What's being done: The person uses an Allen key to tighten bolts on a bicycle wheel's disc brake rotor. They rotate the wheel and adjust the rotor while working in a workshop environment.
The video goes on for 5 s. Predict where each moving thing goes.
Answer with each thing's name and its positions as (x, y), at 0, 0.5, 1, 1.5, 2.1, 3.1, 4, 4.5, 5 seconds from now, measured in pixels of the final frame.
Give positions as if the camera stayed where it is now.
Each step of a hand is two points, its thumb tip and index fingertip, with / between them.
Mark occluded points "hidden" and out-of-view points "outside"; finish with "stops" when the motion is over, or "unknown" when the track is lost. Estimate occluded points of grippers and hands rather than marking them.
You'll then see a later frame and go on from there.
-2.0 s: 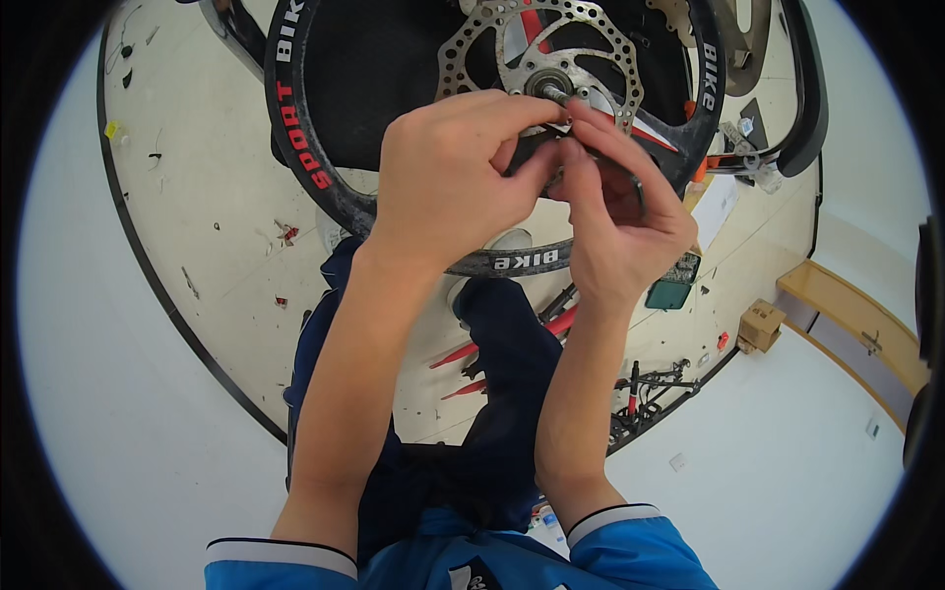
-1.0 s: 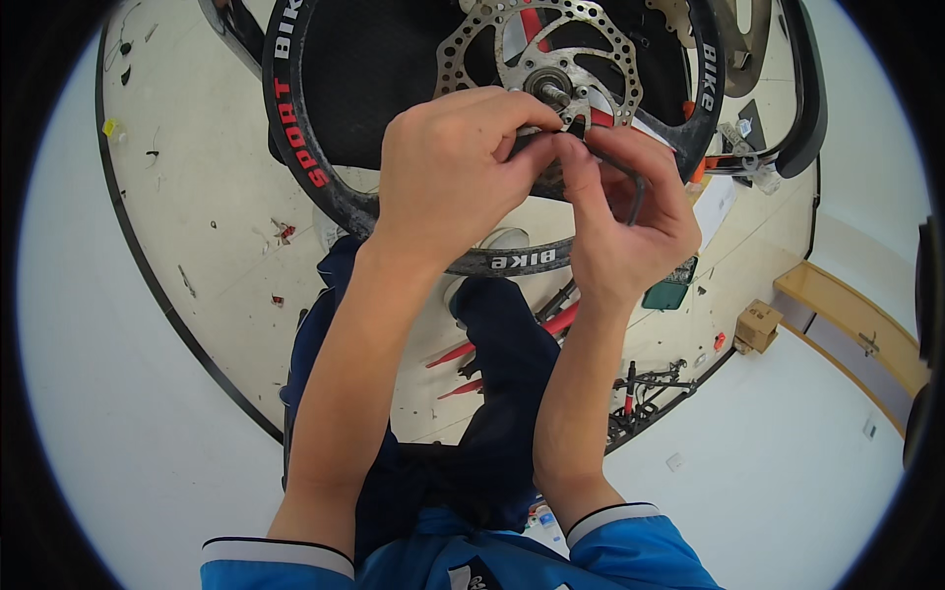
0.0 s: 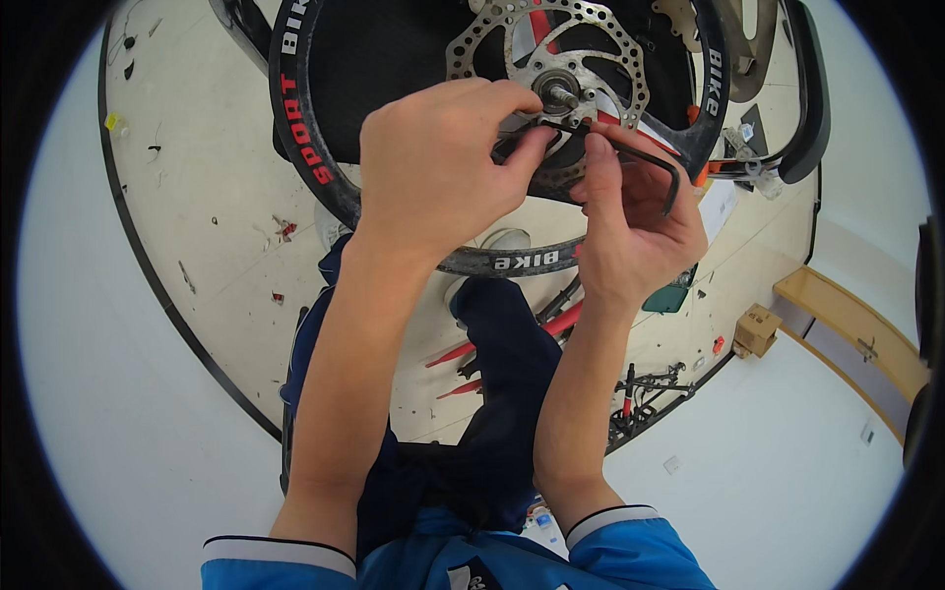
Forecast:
black L-shaped Allen key: (631, 150) (615, 143) (602, 132) (590, 157) (578, 150) (620, 129) (614, 136) (579, 127) (646, 144)
small black clamp with bolt: (520, 125) (502, 103) (503, 106) (515, 122) hidden (544, 110) hidden hidden (492, 103)
left hand: (530, 127)/(536, 99) (502, 104)/(508, 82) (503, 113)/(515, 92) (514, 123)/(534, 93) (517, 124)/(536, 95) (550, 121)/(563, 93) (522, 118)/(526, 96) (512, 112)/(511, 92) (517, 116)/(501, 96)
right hand: (588, 146)/(610, 129) (574, 133)/(596, 115) (565, 130)/(578, 106) (537, 135)/(571, 108) (532, 132)/(561, 92) (595, 130)/(624, 86) (580, 136)/(598, 111) (549, 114)/(554, 100) (621, 132)/(623, 122)

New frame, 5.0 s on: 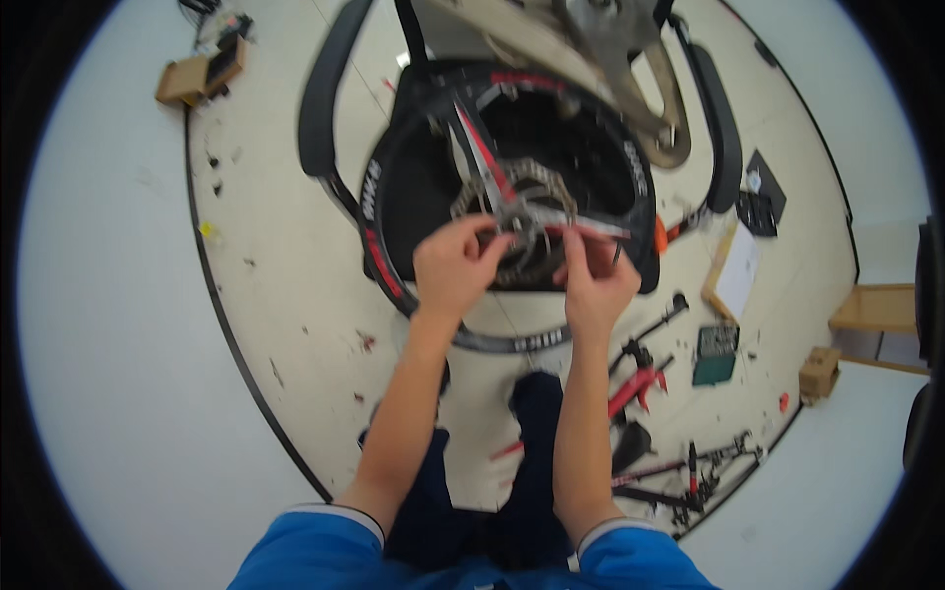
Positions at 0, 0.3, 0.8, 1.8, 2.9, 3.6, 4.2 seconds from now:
black L-shaped Allen key: (588, 236) (594, 237) (592, 233) (580, 238) (579, 248) (585, 249) (556, 249)
left hand: (506, 240)/(494, 229) (496, 238)/(498, 229) (499, 237)/(493, 229) (506, 233)/(493, 222) (493, 230)/(492, 223) stops
right hand: (568, 234)/(570, 226) (566, 232)/(569, 226) (570, 229)/(574, 225) (550, 239)/(550, 216) (546, 240)/(554, 232) (547, 238)/(556, 232) (518, 237)/(522, 227)

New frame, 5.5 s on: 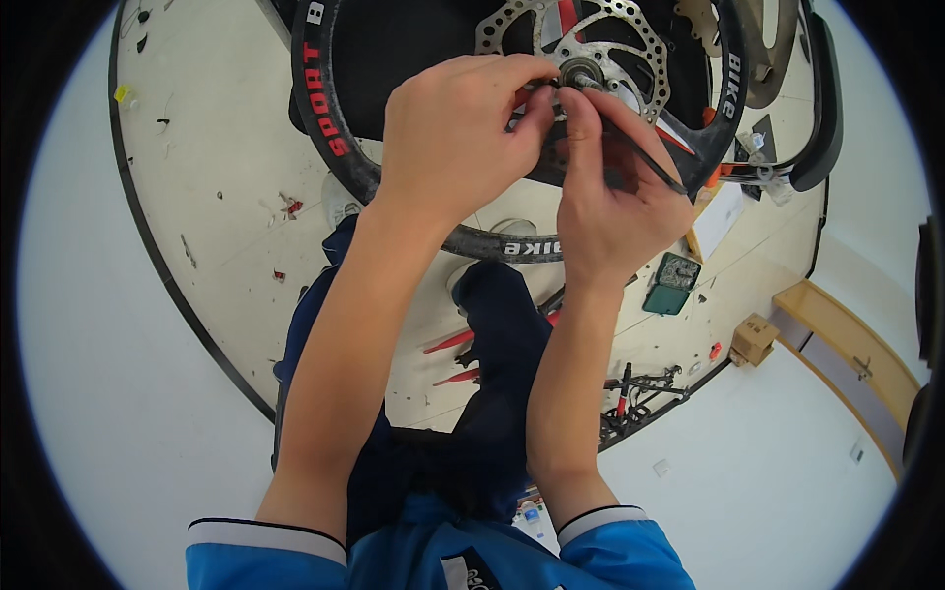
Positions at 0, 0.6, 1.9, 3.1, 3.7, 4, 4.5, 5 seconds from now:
black L-shaped Allen key: (632, 146) (625, 139) (616, 138) (629, 135) (611, 129) (593, 156) (616, 130) (626, 114)
small black clamp with bolt: (533, 91) (517, 112) (521, 115) (558, 99) (555, 112) (525, 107) (536, 104) (564, 98)
right hand: (568, 103)/(586, 96) (566, 101)/(581, 94) (559, 95)/(578, 103) (568, 101)/(590, 70) (568, 111)/(577, 74) (557, 115)/(575, 86) (567, 111)/(598, 93) (581, 114)/(604, 92)

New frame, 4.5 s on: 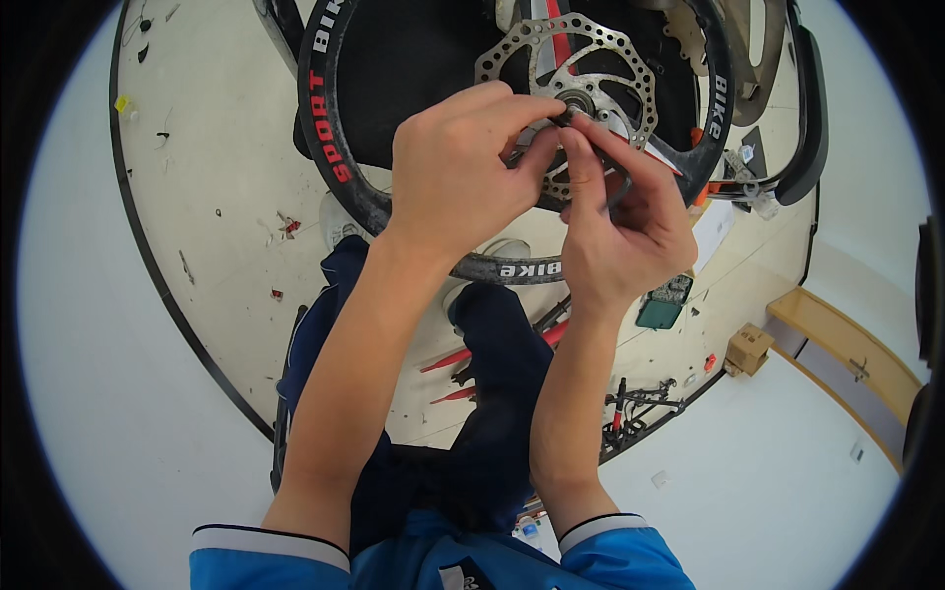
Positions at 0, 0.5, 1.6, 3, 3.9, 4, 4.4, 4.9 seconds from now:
black L-shaped Allen key: (607, 159) (616, 144) (602, 127) (584, 175) (626, 156) (630, 158) (583, 200) (644, 244)
small black clamp with bolt: (532, 134) (558, 128) (524, 129) (517, 130) (519, 135) (518, 135) (537, 139) (551, 164)
left hand: (537, 132)/(550, 110) (540, 129)/(560, 110) (537, 121)/(550, 106) (535, 135)/(545, 116) (519, 137)/(541, 100) (520, 136)/(539, 101) (530, 122)/(537, 99) (563, 156)/(584, 136)
right hand: (561, 142)/(591, 124) (574, 145)/(596, 123) (659, 160)/(602, 88) (626, 201)/(554, 137) (649, 207)/(595, 135) (654, 205)/(609, 136) (686, 172)/(610, 173) (724, 205)/(669, 208)

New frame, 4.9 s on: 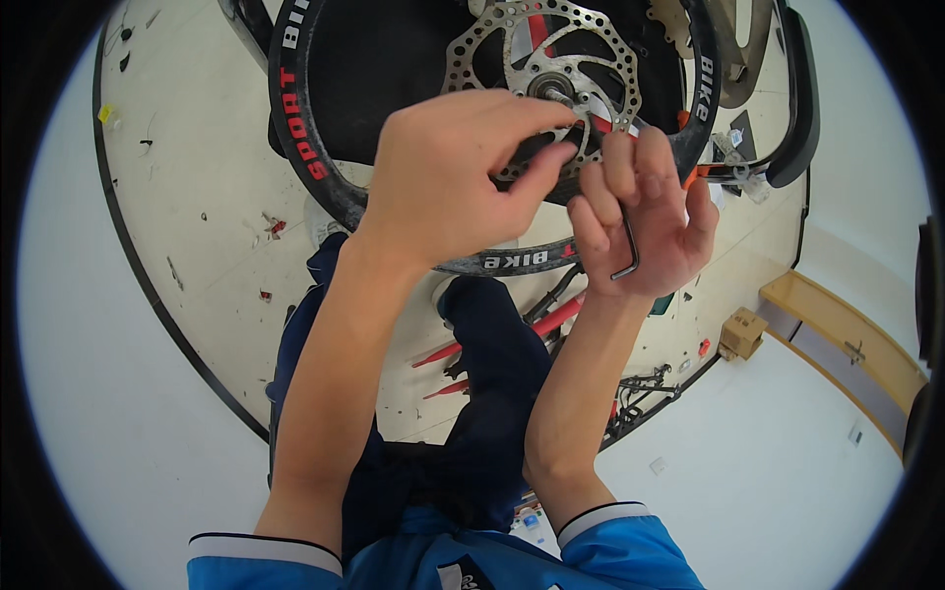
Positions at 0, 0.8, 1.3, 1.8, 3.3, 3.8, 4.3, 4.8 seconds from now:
black L-shaped Allen key: (629, 230) (654, 172) (630, 157) (631, 161) (622, 162) (615, 175) (599, 146) (576, 145)
small black clamp with bolt: (529, 150) (524, 138) (527, 128) hidden (538, 134) (531, 137) stops
left hand: (541, 142)/(562, 120) (531, 157)/(545, 116) (523, 134)/(533, 116) unknown
right hand: (713, 187)/(655, 192) (691, 173)/(665, 128) (666, 155)/(641, 112) (664, 158)/(642, 117) (581, 149)/(613, 132) (559, 144)/(587, 127) (573, 147)/(592, 133) (556, 146)/(561, 118)

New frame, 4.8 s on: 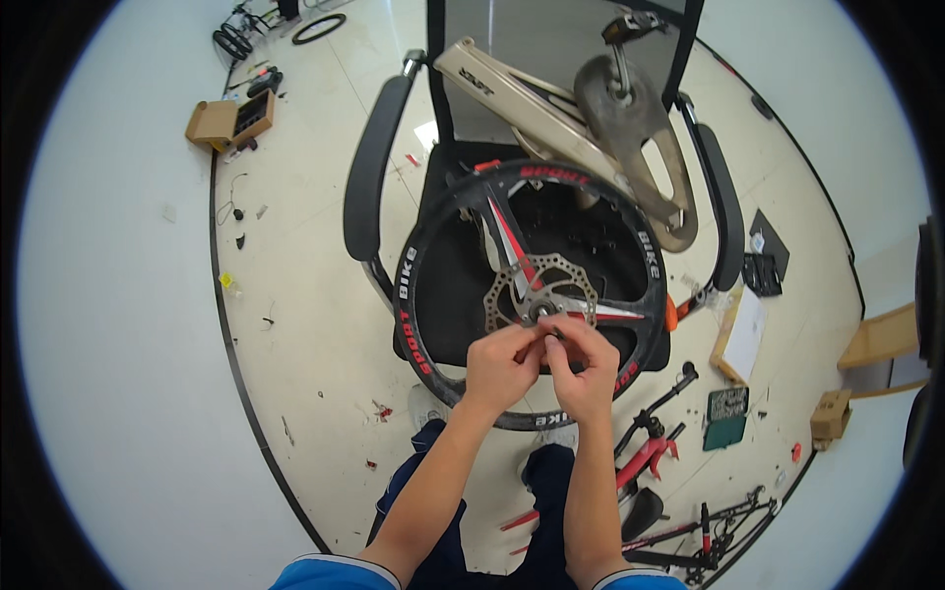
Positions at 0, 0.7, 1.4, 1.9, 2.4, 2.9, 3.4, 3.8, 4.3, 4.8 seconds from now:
black L-shaped Allen key: (558, 335) (552, 346) (555, 338) (556, 332) (548, 353) (521, 363) (546, 341) (600, 324) (590, 321) (588, 330)
small black clamp with bolt: (537, 341) (535, 346) (537, 340) (540, 339) (525, 343) (497, 348) (525, 342) (542, 334) (548, 328) (550, 328)
left hand: (538, 342)/(542, 331) (540, 343)/(543, 335) (552, 339)/(548, 329) (548, 338)/(550, 325) (530, 347)/(541, 332) (514, 351)/(529, 336) (539, 345)/(542, 328) (551, 340)/(548, 321) stops
right hand: (548, 339)/(545, 323) (556, 358)/(554, 325) (555, 341)/(561, 327) (565, 333)/(571, 316) (545, 370)/(540, 336) (519, 379)/(515, 359) (544, 357)/(547, 335) (612, 318)/(613, 302) (602, 319)/(604, 302) (569, 334)/(573, 320)

